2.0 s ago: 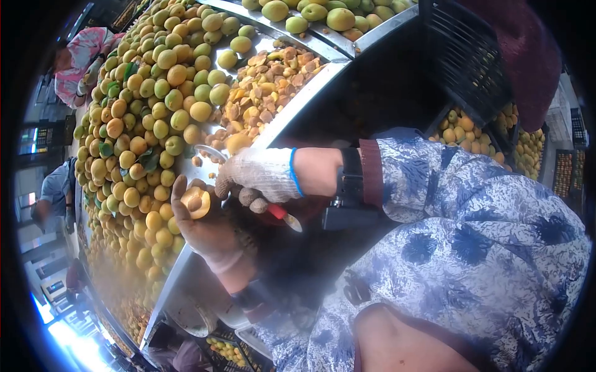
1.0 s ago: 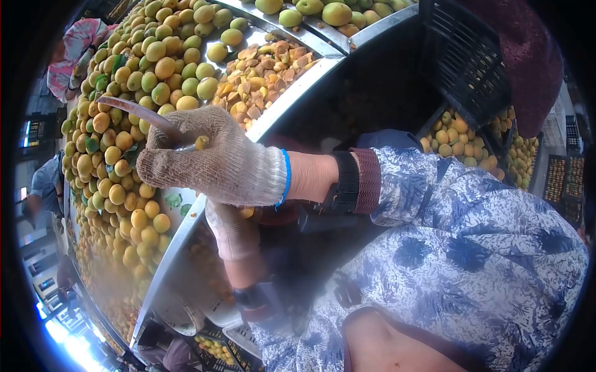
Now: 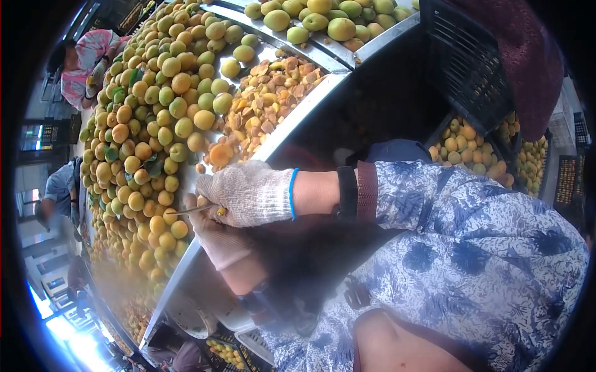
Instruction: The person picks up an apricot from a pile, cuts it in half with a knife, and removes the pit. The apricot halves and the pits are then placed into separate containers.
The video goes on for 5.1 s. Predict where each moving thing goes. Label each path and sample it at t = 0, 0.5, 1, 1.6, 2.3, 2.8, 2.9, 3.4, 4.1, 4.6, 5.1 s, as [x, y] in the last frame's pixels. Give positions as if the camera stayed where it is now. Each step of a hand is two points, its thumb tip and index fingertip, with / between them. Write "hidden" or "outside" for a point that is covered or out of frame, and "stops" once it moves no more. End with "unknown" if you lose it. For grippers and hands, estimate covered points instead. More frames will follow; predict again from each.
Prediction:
red-handled curved knife with scoop end: [214, 206] [215, 123] [230, 91] [231, 69] [241, 50] [202, 168] [201, 176] [201, 201] [209, 220] [211, 220] [210, 207]
orange apricot half: [221, 154] [202, 181] [206, 168] hidden hidden hidden hidden hidden hidden hidden hidden
yellow apricot: [204, 120] [204, 120] [204, 120] [204, 120] [202, 134] [200, 194] [199, 193] [200, 210] [184, 223] [185, 220] [178, 210]
left hand: [185, 198]/[202, 177] [189, 164]/[196, 163] [202, 175]/[196, 166] [221, 321]/[212, 318] [205, 139]/[194, 123] [177, 200]/[190, 169] [174, 202]/[192, 171] [171, 213]/[199, 198] [160, 223]/[181, 205] [159, 229]/[181, 201] [159, 222]/[183, 197]
right hand: [215, 211]/[212, 192] [217, 144]/[225, 132] [235, 103]/[234, 93] [235, 86]/[238, 73] [239, 66]/[248, 58] [204, 182]/[195, 158] [208, 188]/[197, 160] [216, 209]/[206, 183] [213, 231]/[207, 190] [211, 230]/[209, 190] [213, 217]/[207, 178]

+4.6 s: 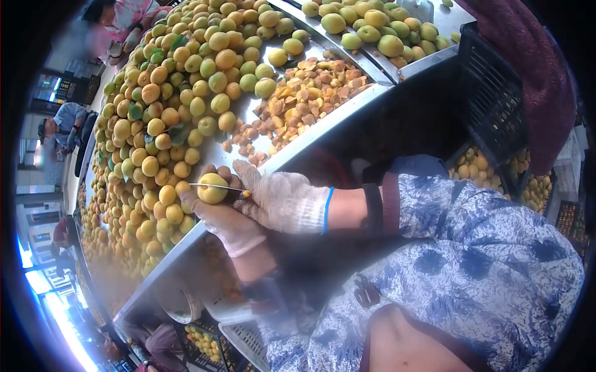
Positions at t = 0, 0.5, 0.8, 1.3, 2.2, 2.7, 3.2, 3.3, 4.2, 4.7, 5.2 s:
red-handled curved knife with scoop end: [242, 192] [245, 179] [244, 185] [248, 179] [264, 170] [282, 160] [265, 194] [268, 194] [304, 75] [275, 87] [289, 86]
yellow apricot: [212, 188] [214, 167] [213, 175] [223, 168] [260, 164] [247, 168] [244, 183] [243, 186] [307, 166] [315, 180] [321, 187]
left hand: [182, 191]/[213, 167] [189, 180]/[217, 162] [188, 186]/[214, 171] [193, 178]/[223, 167] [255, 165]/[248, 154] [221, 171]/[235, 144] [215, 181]/[227, 162] [211, 182]/[223, 165] [260, 146]/[288, 154] [262, 141]/[290, 149] [257, 142]/[288, 147]
right hand: [242, 202]/[245, 162] [247, 189]/[247, 150] [250, 193]/[251, 162] [256, 189]/[252, 148] [266, 181]/[260, 163] [264, 174]/[273, 175] [277, 200]/[278, 196] [279, 201]/[280, 194] [269, 72]/[268, 85] [246, 108]/[247, 117] [253, 110]/[256, 114]

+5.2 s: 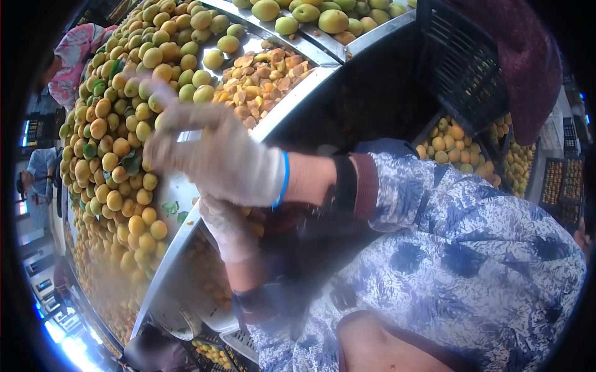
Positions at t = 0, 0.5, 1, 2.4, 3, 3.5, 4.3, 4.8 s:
red-handled curved knife with scoop end: [184, 116] [217, 144] [196, 218] [264, 59] [273, 26] [264, 35] [253, 49] [235, 101]
pair of green apricots: [195, 86] [195, 86] [195, 86] [195, 86] [183, 79] [184, 122] [136, 247] [267, 334]
left hand: [187, 171]/[225, 165] [192, 183]/[232, 192] [150, 202]/[190, 175] [192, 305]/[194, 299] [185, 107]/[190, 66] [206, 141]/[197, 119] [139, 246]/[130, 232] [268, 330]/[268, 329]
right hand: [147, 163]/[156, 161] [188, 95]/[196, 119] [201, 213]/[202, 207] [238, 42]/[243, 45] [255, 16]/[256, 27] [243, 27]/[251, 35] [228, 33]/[234, 50] [205, 80]/[209, 85]

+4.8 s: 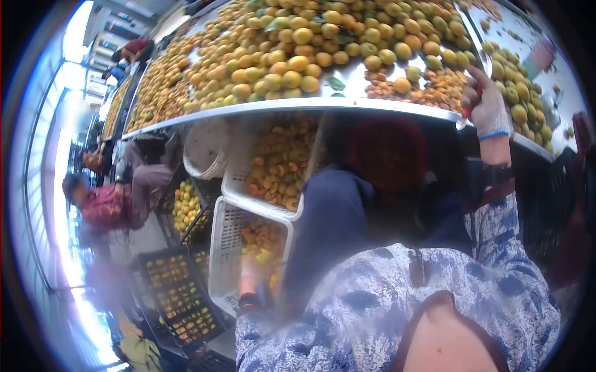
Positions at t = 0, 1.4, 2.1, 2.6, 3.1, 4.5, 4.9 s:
red-handled curved knife with scoop end: [473, 91] [479, 173] [483, 190] [478, 189] [483, 195] [482, 97] [485, 73]
left hand: [264, 253]/[262, 252] outside outside [331, 370]/[360, 347] outside [343, 90]/[347, 91] [414, 91]/[404, 77]
right hand: [473, 69]/[471, 72] [477, 147]/[475, 145] [484, 165]/[482, 160] [475, 166]/[476, 156] [480, 168]/[480, 169] [483, 77]/[475, 76] [487, 67]/[478, 65]

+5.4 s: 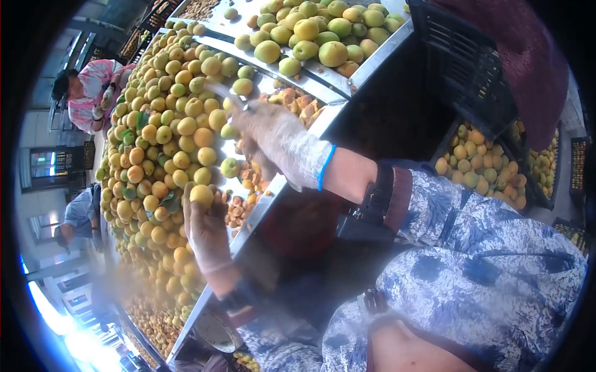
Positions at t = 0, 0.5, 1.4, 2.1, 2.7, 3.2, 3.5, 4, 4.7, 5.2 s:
red-handled curved knife with scoop end: [247, 116] [227, 221] [228, 234] [233, 236] [231, 238] [230, 243] [230, 242] [230, 244] [247, 232] [240, 243]
yellow-orange apricot: [201, 196] [216, 230] [231, 237] [210, 240] [206, 237] [205, 242] [205, 241] [215, 237] [229, 235] [231, 243]
left hand: [194, 204]/[199, 187] [189, 241]/[208, 210] [204, 244]/[220, 224] [190, 248]/[203, 232] [190, 254]/[200, 227] [189, 259]/[209, 233] [187, 255]/[207, 232] [202, 245]/[206, 224] [234, 231]/[236, 227] [245, 241]/[228, 228]
right hand: [232, 117]/[235, 128] [236, 233]/[222, 208] [237, 237]/[232, 216] [232, 249]/[225, 220] [236, 248]/[228, 215] [233, 250]/[223, 219] [235, 251]/[225, 222] [235, 250]/[228, 222] [249, 244]/[247, 229] [250, 260]/[249, 251]

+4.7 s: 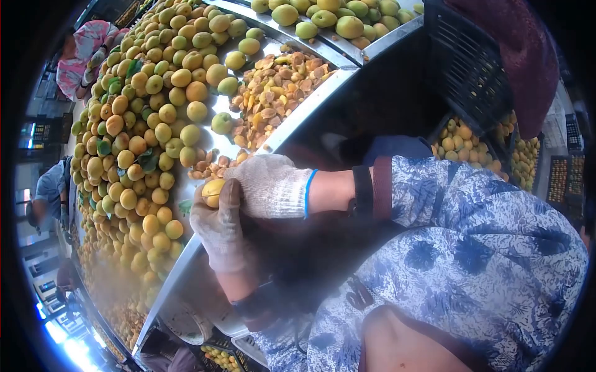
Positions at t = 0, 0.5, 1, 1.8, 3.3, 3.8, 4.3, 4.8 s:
red-handled curved knife with scoop end: [237, 189] [229, 200] [239, 137] [230, 156] [260, 90] [253, 110] [233, 224] [227, 180]
yellow-orange apricot: [214, 193] [218, 201] [198, 199] [216, 191] [274, 201] [234, 201] [191, 256] [160, 301]
left hand: [228, 177]/[225, 181] [240, 190]/[218, 179] [212, 183]/[203, 184] [190, 189]/[213, 164] [263, 180]/[252, 167] [205, 183]/[229, 182] [194, 193]/[212, 174] [139, 302]/[151, 293]
right hand: [238, 202]/[237, 186] [240, 220]/[238, 212] [236, 174]/[239, 167] [214, 177]/[223, 176] [230, 80]/[224, 112] [218, 119]/[223, 131] [219, 225]/[209, 220] [215, 200]/[219, 196]

